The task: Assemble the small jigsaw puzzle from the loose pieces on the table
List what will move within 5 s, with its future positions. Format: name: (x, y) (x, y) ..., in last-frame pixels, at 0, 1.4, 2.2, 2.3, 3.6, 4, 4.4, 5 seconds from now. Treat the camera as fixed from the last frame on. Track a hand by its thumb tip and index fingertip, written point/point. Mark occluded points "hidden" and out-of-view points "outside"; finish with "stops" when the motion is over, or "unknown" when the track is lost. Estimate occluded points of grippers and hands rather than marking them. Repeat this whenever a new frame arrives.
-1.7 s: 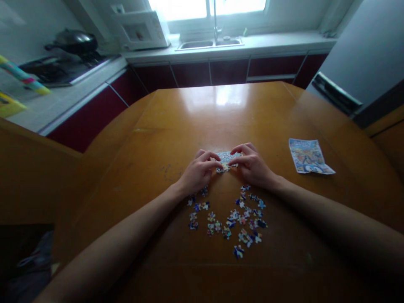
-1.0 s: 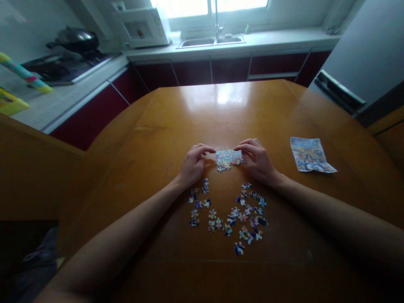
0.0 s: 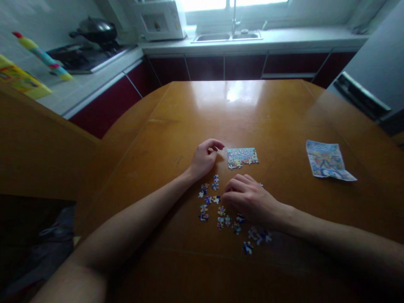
small pale multicolored jigsaw piece: (222, 210) hidden (240, 163) stops
left hand: (214, 152)/(223, 149) (215, 153)/(224, 150) (237, 168)/(238, 164) (236, 167)/(237, 163) (231, 168)/(242, 168) (229, 166)/(240, 168) (232, 169)/(244, 167) (231, 166)/(244, 162)
right hand: (228, 201)/(226, 204) (232, 208)/(231, 211) (243, 160)/(241, 161) (248, 158)/(245, 157) (247, 168)/(243, 172) (249, 165)/(242, 167) (250, 162)/(242, 167) (255, 157)/(246, 162)

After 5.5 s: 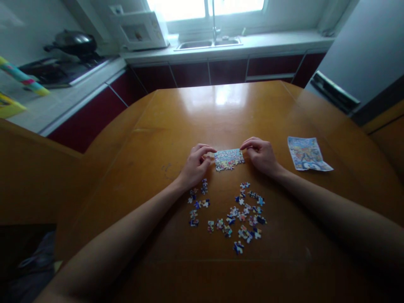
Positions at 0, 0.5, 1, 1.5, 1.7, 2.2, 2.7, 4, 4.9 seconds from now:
small pinkish multicolored jigsaw piece: (193, 192) (193, 192) (193, 192) (193, 192) (193, 192) (193, 192) (193, 192) hidden (242, 163)
left hand: (209, 157)/(217, 154) (209, 160)/(217, 158) (208, 160)/(217, 159) (208, 160)/(218, 159) (208, 160)/(218, 160) (209, 160)/(218, 160) (206, 158)/(213, 155) (197, 149)/(198, 147) (218, 166)/(226, 168)
right hand: (249, 149)/(241, 152) (251, 147)/(243, 149) (262, 148)/(255, 147) (264, 183)/(260, 185) (256, 194)/(251, 197) (253, 217)/(250, 223) (259, 189)/(254, 191) (193, 192)/(188, 193) (242, 165)/(241, 163)

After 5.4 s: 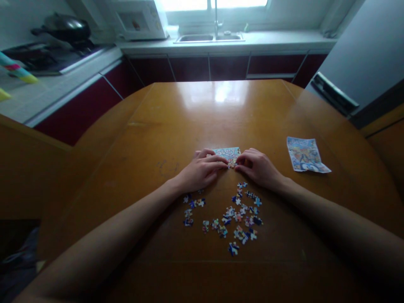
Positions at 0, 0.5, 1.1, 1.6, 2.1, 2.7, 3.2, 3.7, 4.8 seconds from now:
left hand: (217, 172)/(231, 169) (217, 172)/(231, 169) (217, 172)/(231, 169) (217, 172)/(231, 169) (216, 171)/(231, 168) (216, 170)/(229, 168) (208, 151)/(215, 151) (206, 151)/(211, 149) (207, 151)/(211, 151)
right hand: (236, 167)/(239, 168) (236, 167)/(239, 166) (239, 165)/(233, 169) (246, 159)/(237, 165) (242, 162)/(233, 168) (252, 156)/(239, 160) (251, 153)/(242, 156) stops

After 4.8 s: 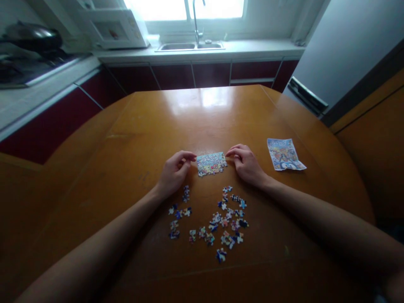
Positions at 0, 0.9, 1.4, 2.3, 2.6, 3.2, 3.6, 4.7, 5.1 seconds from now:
small blue and white jigsaw piece: (186, 189) (186, 189) (186, 189) (186, 189) (186, 189) (198, 181) (206, 175) (225, 170) (225, 170)
left hand: (191, 160)/(195, 159) (190, 162)/(196, 160) (190, 162)/(196, 161) (188, 162)/(194, 159) (183, 159)/(187, 154) (182, 157)/(185, 153) (182, 158)/(185, 154) (182, 162)/(186, 156) (183, 161)/(187, 156)
right hand: (234, 157)/(227, 159) (236, 157)/(228, 159) (234, 157)/(227, 159) (222, 175)/(215, 174) (214, 178)/(207, 176) (185, 198)/(183, 204) (209, 178)/(205, 180) (227, 169)/(227, 169) (225, 171)/(226, 169)

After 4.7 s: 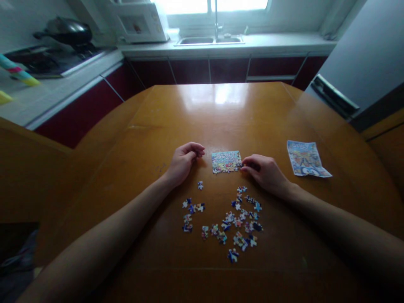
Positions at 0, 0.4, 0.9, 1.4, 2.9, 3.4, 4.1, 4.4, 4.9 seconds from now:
left hand: (197, 157)/(202, 151) (199, 155)/(203, 151) (199, 155)/(202, 151) (199, 155)/(203, 151) (199, 156)/(205, 153) (203, 159)/(209, 157) stops
right hand: (242, 168)/(242, 167) (240, 169)/(241, 168) (247, 166)/(242, 167) (249, 166)/(242, 171) (247, 163)/(240, 167) (246, 164)/(240, 166) (244, 165)/(240, 166) (245, 164)/(240, 166) (202, 244)/(210, 229)

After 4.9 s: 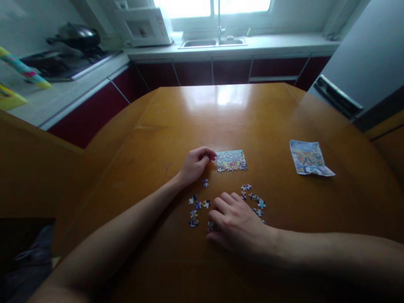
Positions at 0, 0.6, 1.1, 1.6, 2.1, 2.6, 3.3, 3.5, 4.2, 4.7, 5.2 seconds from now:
small white multicolored jigsaw piece: (210, 226) (207, 203) (226, 168) (225, 169) (221, 173) stops
left hand: (209, 159)/(216, 157) (209, 159)/(216, 157) (224, 172)/(230, 166) (218, 159)/(220, 155) (213, 159)/(218, 161) (221, 175)/(223, 171) (222, 175)/(222, 175) (216, 169)/(219, 172) (212, 168)/(220, 176) (212, 169)/(220, 176) (207, 164)/(219, 166)
right hand: (208, 238)/(216, 224) (215, 203)/(213, 209) (226, 171)/(224, 156) (228, 171)/(226, 175) (225, 176)/(224, 180) (230, 167)/(225, 171) (232, 165)/(227, 170) (231, 170)/(224, 175) (237, 159)/(229, 164) (234, 164)/(226, 170) (242, 154)/(232, 157)

